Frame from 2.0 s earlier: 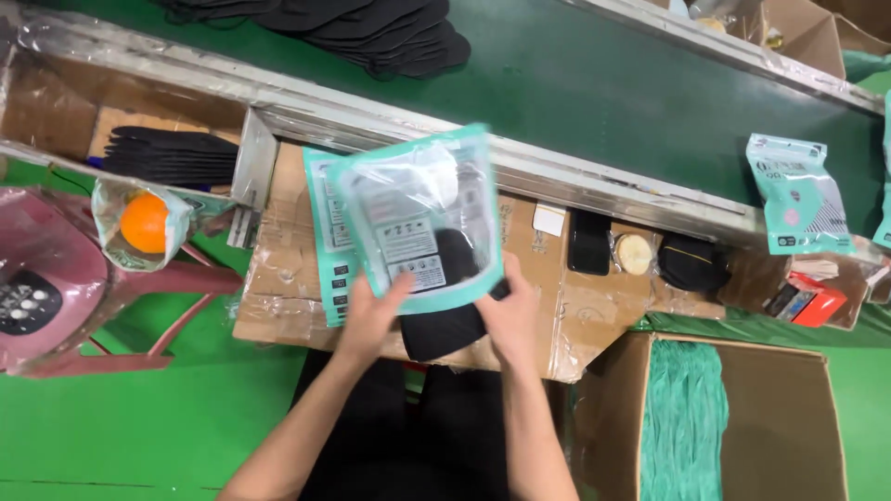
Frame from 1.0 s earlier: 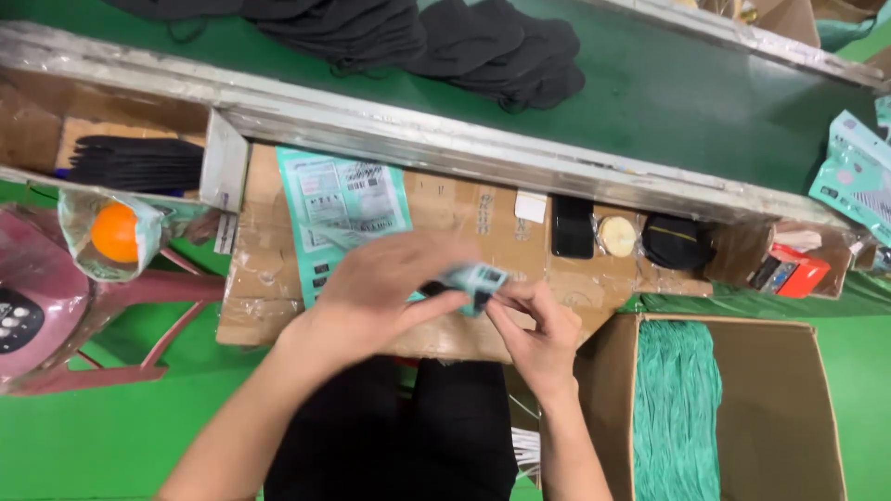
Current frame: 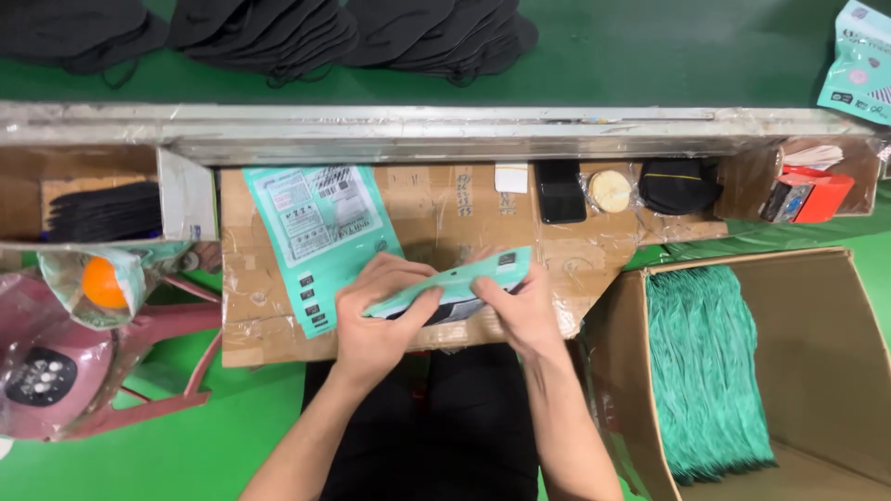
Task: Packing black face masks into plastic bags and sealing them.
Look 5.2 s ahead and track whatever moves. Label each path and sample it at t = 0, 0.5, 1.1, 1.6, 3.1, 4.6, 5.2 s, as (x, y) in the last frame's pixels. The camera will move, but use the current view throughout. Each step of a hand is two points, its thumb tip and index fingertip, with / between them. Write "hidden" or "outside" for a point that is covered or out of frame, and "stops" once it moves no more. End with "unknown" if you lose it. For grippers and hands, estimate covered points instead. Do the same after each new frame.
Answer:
teal plastic mask bag: (323, 244) (323, 244) (323, 244) (323, 244) (407, 185) (446, 321) (450, 320)
stack of black face masks: (439, 35) (408, 24) (494, 271) (506, 275) (432, 279) (437, 342) (447, 333)
left hand: (433, 287)/(431, 278) (466, 52)/(468, 25) (494, 321)/(458, 225) (497, 294)/(471, 230) (375, 289)/(335, 262) (395, 287)/(390, 274) (395, 299)/(391, 309)
right hand: (484, 276)/(487, 267) (660, 173)/(694, 140) (494, 298)/(527, 238) (506, 298)/(533, 248) (448, 264)/(452, 248) (527, 272)/(529, 265) (524, 278)/(524, 276)

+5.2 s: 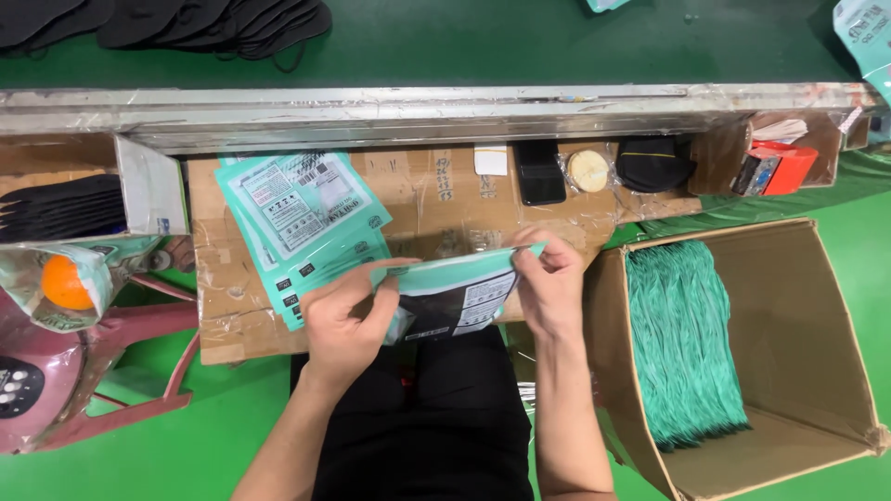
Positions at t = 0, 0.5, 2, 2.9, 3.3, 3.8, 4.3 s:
teal plastic mask bag: (303, 216) (303, 216) (303, 216) (301, 219) (373, 186) (417, 198) (457, 233)
stack of black face masks: (216, 25) (216, 25) (510, 249) (383, 232) (415, 263) (446, 253) (467, 244)
left hand: (390, 275)/(386, 285) (424, 278)/(426, 268) (495, 290)/(471, 201) (349, 238)/(347, 221) (387, 250)/(384, 245) (428, 266)/(419, 254) (490, 334)/(494, 315)
right hand: (516, 252)/(516, 251) (473, 275)/(477, 270) (490, 275)/(538, 208) (405, 218)/(412, 195) (431, 251)/(444, 237) (468, 258)/(483, 229) (505, 272)/(515, 263)

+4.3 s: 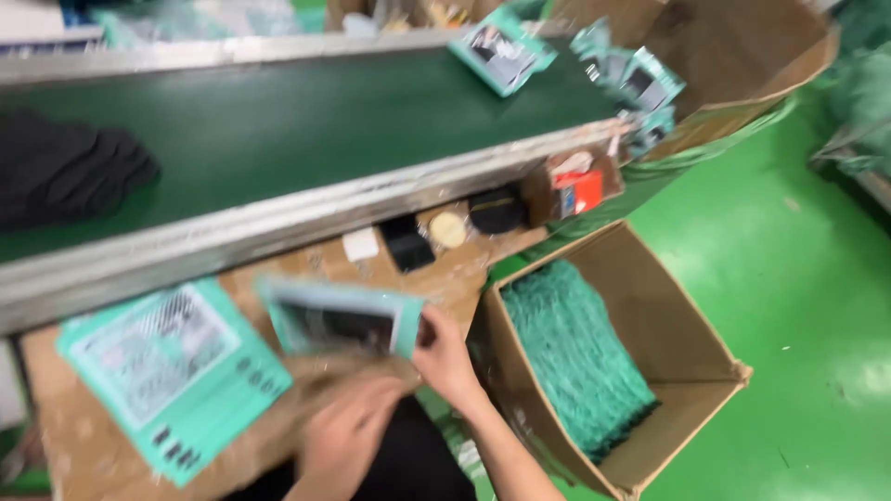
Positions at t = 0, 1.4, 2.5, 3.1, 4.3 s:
teal plastic mask bag: (343, 320) (418, 282) (299, 102) stops
stack of black face masks: (348, 327) (421, 294) (292, 104) stops
clear packet of round crackers: (447, 228) (447, 228) (447, 228) (437, 288) (410, 346)
left hand: (391, 403)/(390, 384) (403, 243)/(404, 234) (390, 181)/(368, 129) (426, 296)/(407, 259) (383, 335)/(380, 329)
right hand: (395, 340)/(402, 329) (445, 290)/(452, 265) (502, 223)/(501, 221) (452, 284)/(464, 231) (420, 317)/(418, 314)

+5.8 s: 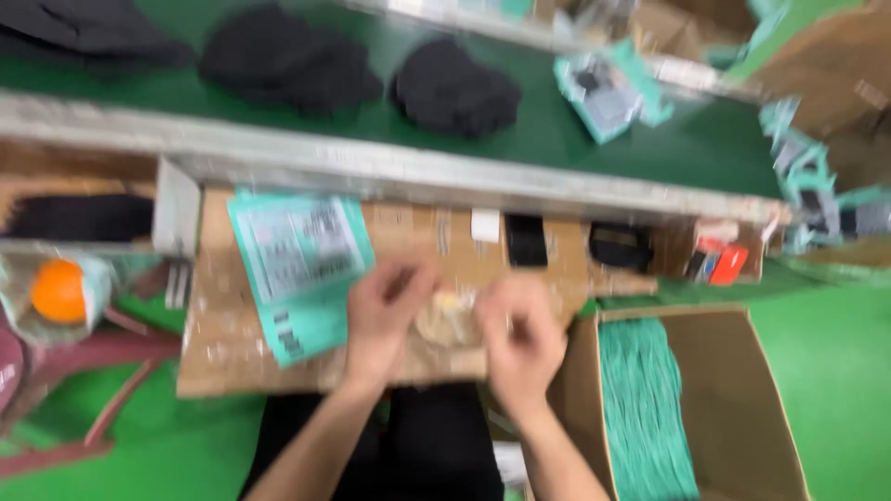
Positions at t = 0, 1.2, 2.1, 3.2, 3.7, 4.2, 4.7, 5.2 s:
clear packet of round crackers: (448, 315) (442, 300) (509, 318) (562, 264) stops
teal plastic mask bag: (299, 276) (299, 276) (299, 276) (299, 276) (299, 276) (299, 276) (299, 276) (291, 259)
stack of black face masks: (290, 58) (290, 58) (290, 58) (419, 146) (487, 314) (484, 320) (493, 298) (360, 302)
left hand: (432, 272)/(436, 260) (418, 276)/(434, 271) (498, 317)/(495, 290) (445, 177)/(460, 162) (479, 375)/(459, 277) (470, 346)/(453, 269) (365, 311)/(367, 291) (329, 282)/(327, 275)
right hand: (481, 300)/(489, 302) (509, 284)/(516, 270) (543, 322)/(559, 296) unknown

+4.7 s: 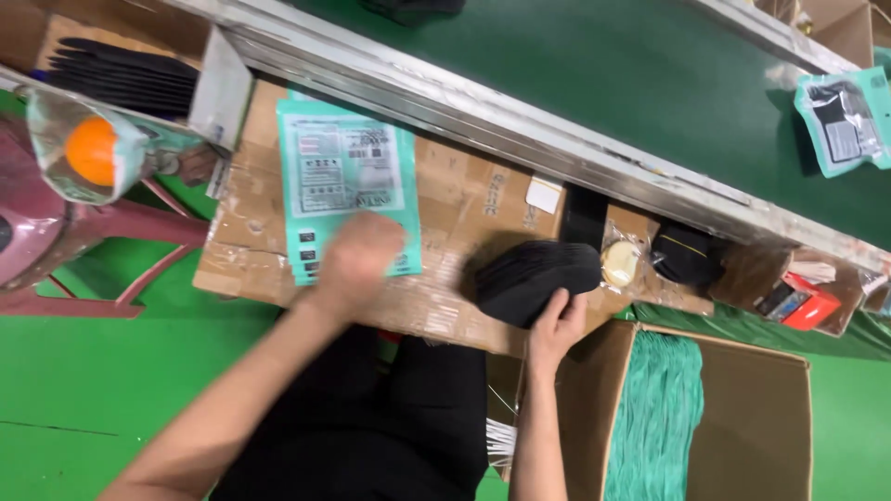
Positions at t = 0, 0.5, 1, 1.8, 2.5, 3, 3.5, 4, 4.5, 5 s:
teal plastic mask bag: (348, 188) (337, 182) (456, 186) (455, 258) (472, 318) (478, 305) outside hidden hidden hidden
stack of black face masks: (536, 278) (400, 246) (452, 273) (449, 262) (456, 335) (469, 329) outside hidden hidden hidden
stack of black face masks: (415, 7) (415, 7) (415, 7) (415, 7) (415, 7) (415, 7) outside (558, 296) (515, 291) (519, 265)
left hand: (401, 257)/(409, 236) (372, 217)/(371, 209) (393, 262)/(378, 228) (460, 365)/(464, 353) (424, 268)/(425, 260) (474, 296)/(475, 288) (406, 2)/outside (520, 319)/(556, 248) (499, 314)/(506, 241) (369, 229)/(369, 217)
right hand: (559, 288)/(566, 268) (424, 229)/(427, 214) (471, 263)/(489, 242) (482, 294)/(489, 284) (546, 296)/(545, 291) (501, 299)/(503, 294) (676, 273)/(681, 246) (529, 296)/(548, 271) (495, 316)/(556, 266) (545, 272)/(539, 267)

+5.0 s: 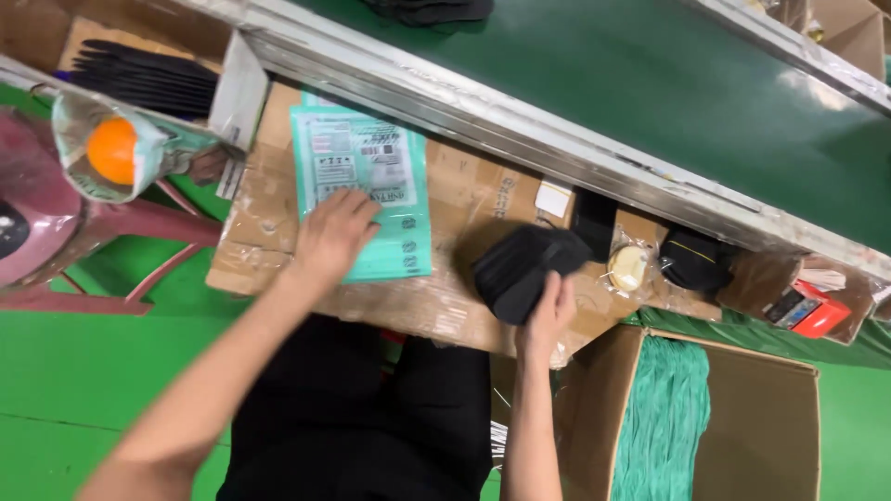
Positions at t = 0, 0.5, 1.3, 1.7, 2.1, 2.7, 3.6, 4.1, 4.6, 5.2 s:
teal plastic mask bag: (362, 192) (370, 181) (418, 201) (441, 207) (456, 282) (498, 312) (555, 254) outside outside hidden
stack of black face masks: (526, 270) (430, 260) (442, 276) (448, 219) (442, 296) (485, 328) (532, 268) outside outside hidden
stack of black face masks: (429, 10) (429, 10) (429, 10) (429, 10) (429, 10) (429, 10) (429, 10) (472, 44) (532, 298) (534, 298)
left hand: (379, 232)/(379, 220) (399, 239)/(405, 229) (427, 266)/(428, 246) (444, 281)/(451, 271) (468, 295)/(467, 250) (450, 274)/(443, 263) (467, 195)/(465, 150) (499, 60)/(502, 56) (505, 342)/(508, 240) (501, 309)/(504, 256)
right hand: (552, 277)/(546, 272) (452, 243)/(451, 225) (460, 261)/(485, 234) (460, 276)/(457, 271) (481, 297)/(498, 275) (561, 281)/(563, 278) (570, 289)/(576, 267) (592, 268)/(630, 240) (515, 316)/(577, 266) (534, 321)/(550, 293)

